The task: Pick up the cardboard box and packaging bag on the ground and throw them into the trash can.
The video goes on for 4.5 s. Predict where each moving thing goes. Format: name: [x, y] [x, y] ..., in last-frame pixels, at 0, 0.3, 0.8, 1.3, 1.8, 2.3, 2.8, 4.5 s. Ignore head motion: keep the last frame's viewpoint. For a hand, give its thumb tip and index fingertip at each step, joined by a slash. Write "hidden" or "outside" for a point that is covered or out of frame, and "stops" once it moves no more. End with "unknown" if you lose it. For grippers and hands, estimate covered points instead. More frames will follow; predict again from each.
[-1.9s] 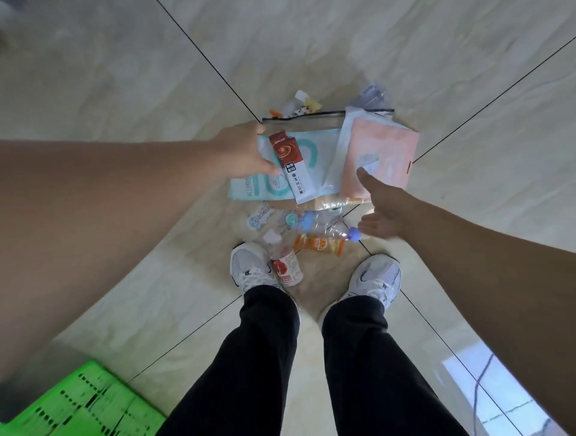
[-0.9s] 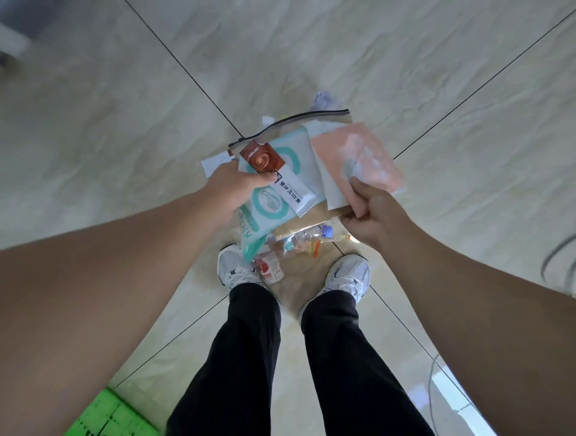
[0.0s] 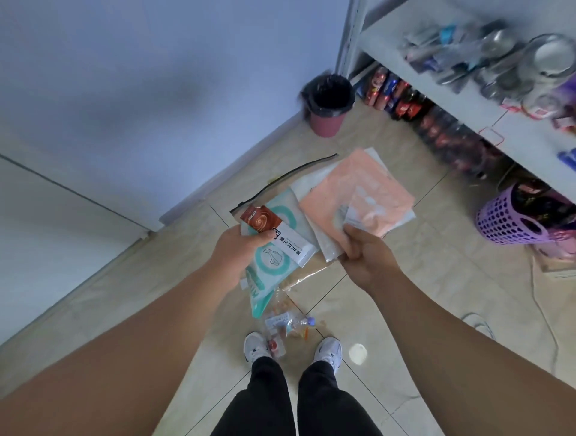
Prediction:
bundle of pink, teal and brown packaging bags: [311, 220] [316, 184] [387, 125] [500, 91] [484, 62] [426, 8] [388, 12] [330, 93]
left hand: [277, 239]/[270, 236] [270, 207]/[263, 203] [330, 144]/[317, 143] [463, 109]/[441, 112] [453, 78]/[437, 83] [400, 21]/[387, 30] [372, 16]/[363, 26] [324, 90]/[323, 91]
right hand: [340, 231]/[341, 222] [353, 197]/[352, 188] [422, 139]/[418, 131] [540, 93]/[523, 89] [522, 61]/[508, 60] outside [406, 1]/[402, 7] [344, 92]/[343, 95]

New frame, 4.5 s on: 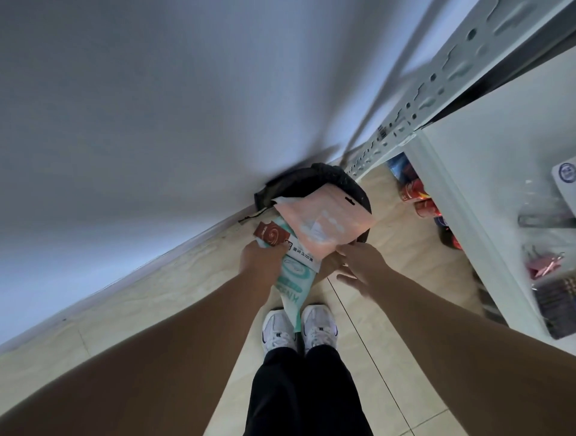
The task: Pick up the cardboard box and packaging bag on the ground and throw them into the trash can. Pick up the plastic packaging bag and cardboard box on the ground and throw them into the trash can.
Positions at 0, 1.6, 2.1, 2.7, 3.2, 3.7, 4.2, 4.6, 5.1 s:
bundle of pink, teal and brown packaging bags: [308, 236] [316, 216] [311, 225] [309, 228] [309, 228] [309, 228] hidden hidden hidden
left hand: [287, 245]/[281, 249] [309, 202]/[310, 212] [279, 225]/[282, 232] [249, 277]/[248, 276] [180, 345]/[184, 340] outside outside outside outside

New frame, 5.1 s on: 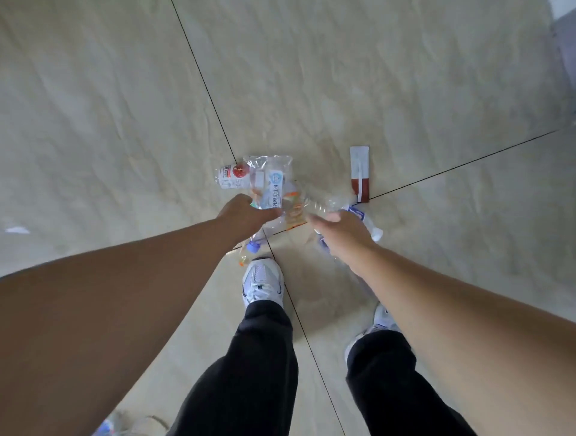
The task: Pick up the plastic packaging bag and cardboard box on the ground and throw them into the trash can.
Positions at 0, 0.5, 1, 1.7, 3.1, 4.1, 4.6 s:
white and brown sachet: [360, 173] [360, 172] [365, 166] [303, 214] [525, 329] outside outside
clear printed plastic bag with orange wrapper: [270, 183] [274, 182] [280, 189] [252, 203] [518, 268] outside outside
orange and clear snack wrapper: [293, 207] [293, 207] [293, 207] [309, 191] outside outside outside
left hand: [282, 206]/[254, 201] [302, 200]/[261, 196] [286, 192]/[277, 196] [247, 215]/[234, 216] [512, 286]/[509, 275] outside outside
right hand: [309, 211]/[320, 221] [356, 176]/[367, 173] [366, 173]/[365, 175] [309, 213]/[316, 217] [552, 347]/[536, 337] outside outside

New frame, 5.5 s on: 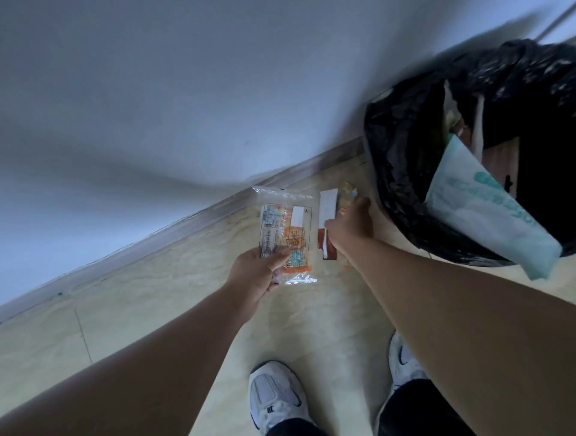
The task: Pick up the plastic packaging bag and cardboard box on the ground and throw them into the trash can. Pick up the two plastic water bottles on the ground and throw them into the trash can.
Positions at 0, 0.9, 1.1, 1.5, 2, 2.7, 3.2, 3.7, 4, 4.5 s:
white and brown sachet: [328, 223] [368, 288] [429, 285] [563, 241] hidden hidden hidden hidden hidden hidden
clear printed plastic bag with orange wrapper: [285, 236] [306, 276] [337, 260] [448, 206] [545, 143] [545, 143] hidden hidden hidden hidden
orange and clear snack wrapper: [343, 220] [395, 290] [472, 267] outside outside hidden hidden hidden hidden hidden
left hand: [290, 250]/[285, 253] [313, 310]/[303, 309] [353, 303]/[338, 306] [489, 247]/[471, 257] [536, 173]/[446, 174] outside/[248, 347] unknown
right hand: [333, 224]/[343, 213] [365, 290]/[370, 278] [424, 285]/[426, 269] [536, 255]/[519, 243] outside [543, 398]/[506, 232] unknown

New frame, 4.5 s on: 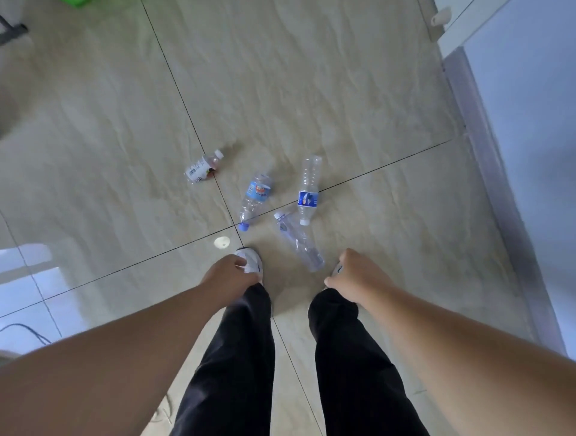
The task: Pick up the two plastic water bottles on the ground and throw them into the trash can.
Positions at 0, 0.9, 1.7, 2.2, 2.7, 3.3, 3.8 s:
bottle with light blue label and blue cap: [256, 200] [258, 192] [282, 110] hidden hidden hidden outside
tall clear bottle with white cap: [300, 241] [296, 238] [380, 131] hidden hidden hidden outside
left hand: [260, 274]/[247, 263] [264, 215]/[246, 209] [304, 154]/[271, 148] unknown
right hand: [332, 280]/[344, 269] [287, 250]/[303, 244] [365, 144]/[388, 138] unknown

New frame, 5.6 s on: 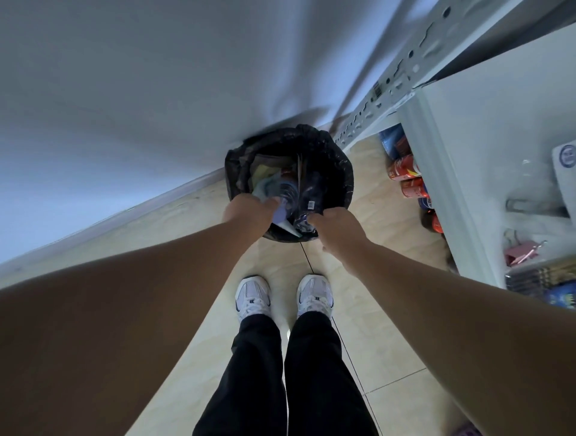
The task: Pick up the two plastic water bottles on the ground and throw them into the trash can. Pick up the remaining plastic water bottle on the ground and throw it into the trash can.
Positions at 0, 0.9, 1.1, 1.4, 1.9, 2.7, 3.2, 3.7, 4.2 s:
tall clear bottle with white cap: [311, 202] [304, 223] [304, 223] [304, 223] hidden hidden hidden hidden hidden
bottle with dark blue label and white cap: [92, 425] [92, 425] [92, 425] [92, 425] [92, 425] [92, 425] [90, 426] outside outside
left hand: [277, 196]/[264, 216] outside outside outside outside outside outside outside outside
right hand: [311, 218]/[319, 231] [102, 430]/[143, 344] outside outside outside outside outside/[104, 432] outside outside

